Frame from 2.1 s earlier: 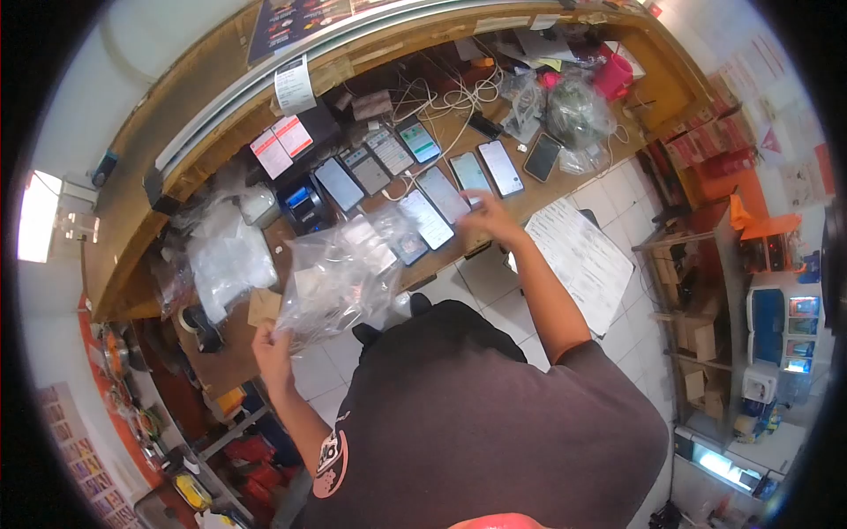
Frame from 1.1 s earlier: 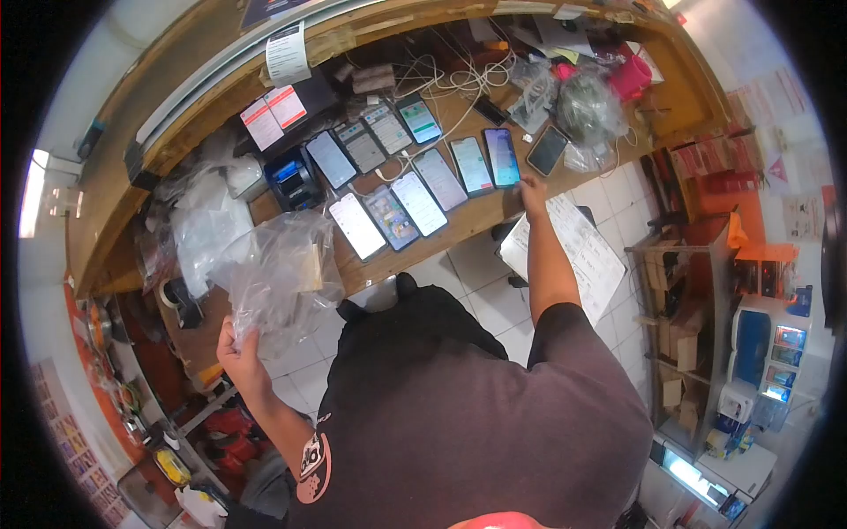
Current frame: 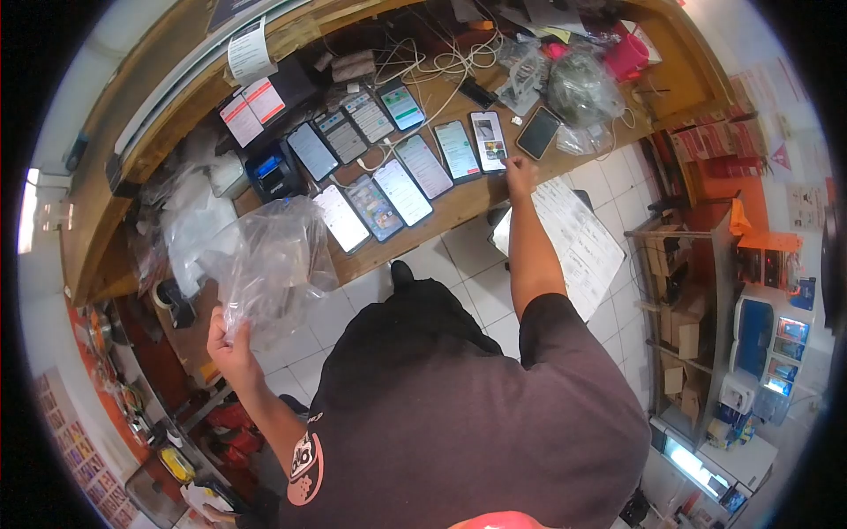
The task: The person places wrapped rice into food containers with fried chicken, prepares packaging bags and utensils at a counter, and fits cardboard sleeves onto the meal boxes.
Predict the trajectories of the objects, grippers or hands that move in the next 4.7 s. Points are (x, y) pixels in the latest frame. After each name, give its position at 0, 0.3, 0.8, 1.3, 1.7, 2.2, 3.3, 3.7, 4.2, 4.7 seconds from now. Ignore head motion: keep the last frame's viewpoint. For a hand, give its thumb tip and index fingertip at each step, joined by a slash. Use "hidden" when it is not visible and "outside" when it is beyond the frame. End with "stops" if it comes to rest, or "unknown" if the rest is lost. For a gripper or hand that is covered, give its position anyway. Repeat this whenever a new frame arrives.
clear plastic bag: (274, 264) (280, 268) (269, 277) (273, 287) (279, 285) stops
left hand: (246, 320)/(241, 331) (251, 323)/(243, 338) (247, 327)/(241, 341) (252, 335)/(244, 349) (256, 332)/(247, 347) (260, 328)/(250, 343) stops

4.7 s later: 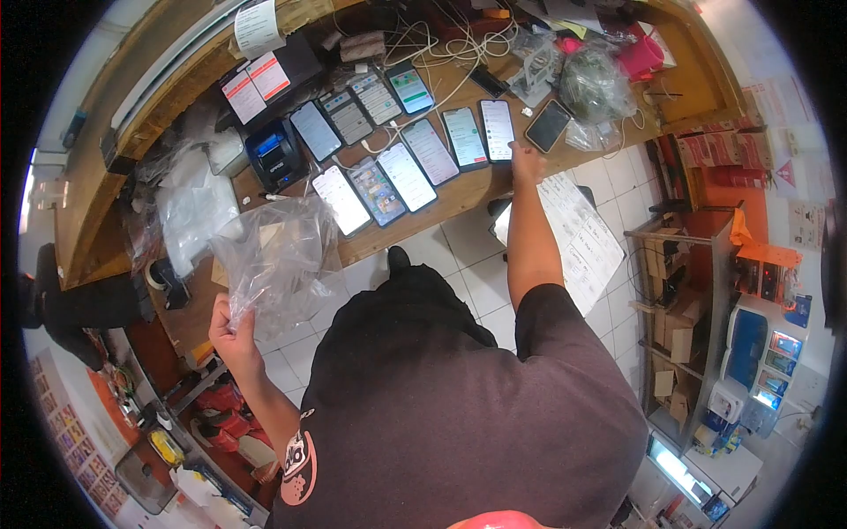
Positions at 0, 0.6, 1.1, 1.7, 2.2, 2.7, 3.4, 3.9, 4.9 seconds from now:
clear plastic bag: (278, 264) (274, 261) (306, 257) (292, 262) (271, 254) (309, 292) (296, 273) (291, 311) (185, 361)
left hand: (251, 307)/(240, 324) (250, 309)/(239, 323) (274, 320)/(261, 328) (235, 307)/(200, 277) (201, 333)/(173, 334) (212, 319)/(212, 304) (213, 306)/(207, 297) (228, 348)/(223, 350) (160, 382)/(155, 383)
right hand: (511, 146)/(522, 153) (514, 142)/(522, 145) (348, 182)/(351, 174) (348, 234)/(337, 219) (403, 148)/(413, 143) (391, 261)/(371, 243) (404, 238)/(398, 218) (361, 251)/(356, 236) (264, 263)/(260, 238)

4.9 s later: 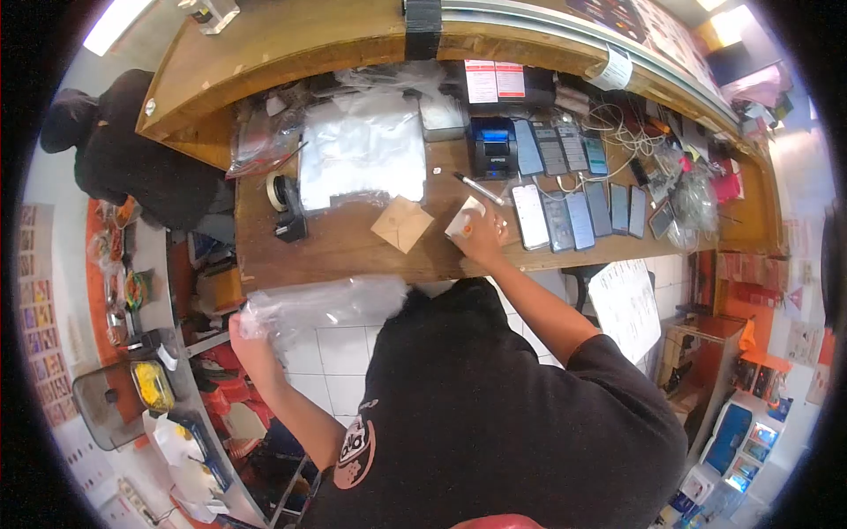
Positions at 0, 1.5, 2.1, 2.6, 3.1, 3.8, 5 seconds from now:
clear plastic bag: (324, 305) (318, 291) (324, 290) stops
left hand: (263, 320)/(254, 318) (255, 299)/(246, 296) (262, 295)/(256, 296) (265, 288)/(260, 292) (266, 295)/(261, 297) (269, 300)/(264, 299) (283, 300)/(276, 299)
right hand: (460, 239)/(467, 213) (487, 102)/(493, 89) (478, 178)/(477, 171) (496, 188)/(500, 188) (493, 168)/(496, 163) (499, 102)/(504, 88) (392, 80)/(391, 70)

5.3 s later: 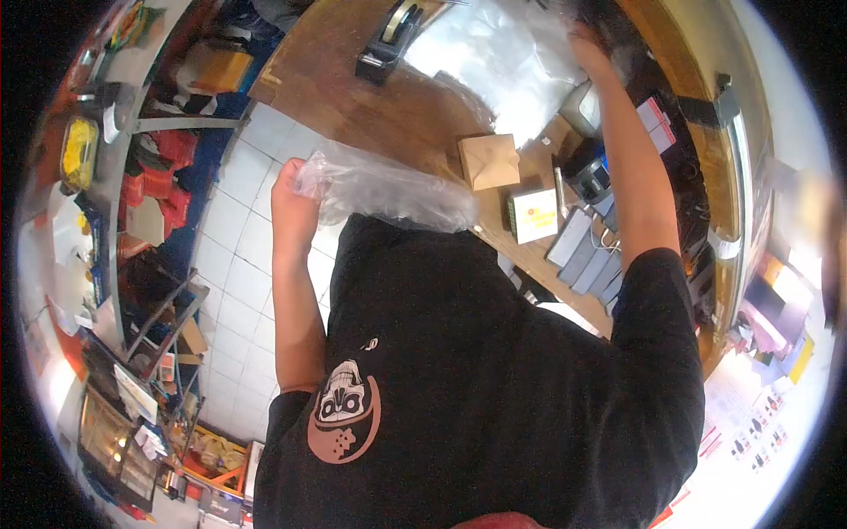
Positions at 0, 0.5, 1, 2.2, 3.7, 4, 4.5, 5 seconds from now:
clear plastic bag: (388, 189) (375, 186) (389, 177) (480, 205) (448, 213) (440, 214) (442, 210) (437, 207)
bunch of wrapped black plastic utensils: hidden hidden hidden (517, 153) (488, 180) (483, 179) (466, 170) (460, 164)
left hand: (328, 181)/(320, 174) (316, 182)/(308, 178) (321, 162)/(316, 158) (491, 162)/(497, 140) (455, 181)/(448, 182) (459, 189)/(456, 184) (451, 173)/(454, 160) (440, 169)/(442, 150)
right hand: (570, 34)/(579, 19) (585, 9)/outside (612, 4)/outside (544, 134)/(532, 122) (494, 175)/(494, 156) (489, 178)/(488, 164) (476, 179)/(471, 171) (488, 180)/(477, 166)

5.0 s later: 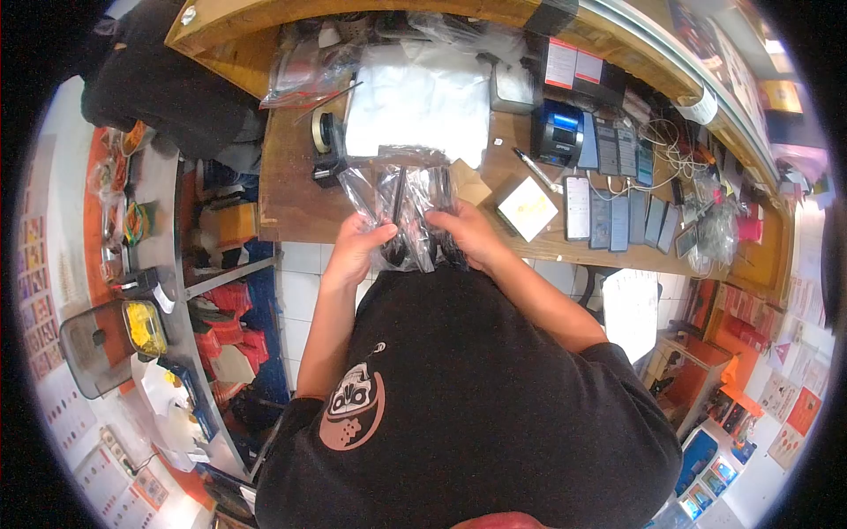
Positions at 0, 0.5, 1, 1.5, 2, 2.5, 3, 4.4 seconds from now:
clear plastic bag: (408, 255) (411, 258) (414, 253) (415, 248) (418, 245) (431, 244) (423, 237) (372, 209)
bunch of wrapped black plastic utensils: (404, 216) (407, 220) (406, 218) (403, 212) (403, 205) (394, 212) (374, 210) (361, 220)
left hand: (392, 228)/(388, 213) (398, 235)/(401, 203) (402, 227)/(407, 204) (388, 213)/(395, 196) (393, 210)/(403, 196) (390, 220)/(401, 198) (369, 220)/(373, 205) (277, 268)/(266, 259)
right hand: (427, 215)/(418, 209) (434, 209)/(422, 217) (423, 220)/(423, 229) (436, 200)/(429, 207) (431, 207)/(431, 196) (466, 164)/(464, 163) (457, 56)/(451, 65) (431, 171)/(428, 158)

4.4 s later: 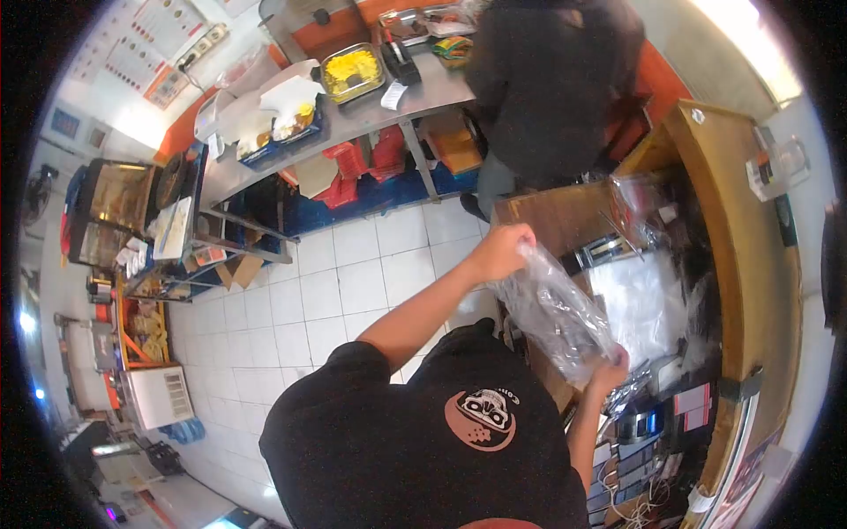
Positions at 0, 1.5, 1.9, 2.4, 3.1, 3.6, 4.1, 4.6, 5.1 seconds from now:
clear plastic bag: (559, 311) (568, 305) (593, 305) stops
orange Mang Katsu meal box: (296, 122) (296, 122) (296, 122) (296, 122) (306, 121) (316, 127) stops
left hand: (527, 261)/(530, 247) (397, 380)/(417, 377) (324, 340)/(338, 346) (240, 192)/(242, 188) (270, 122)/(270, 114) (282, 122)/(279, 124) (280, 121)/(277, 121) (281, 132)/(281, 115) (284, 137)/(286, 129)
right hand: (606, 351)/(613, 345) (560, 327)/(557, 322) (428, 263)/(425, 265) (341, 176)/(340, 173) (323, 105)/(321, 98) (321, 111)/(324, 113) (321, 112)/(325, 111) (309, 125)/(312, 104) (312, 125)/(308, 111)

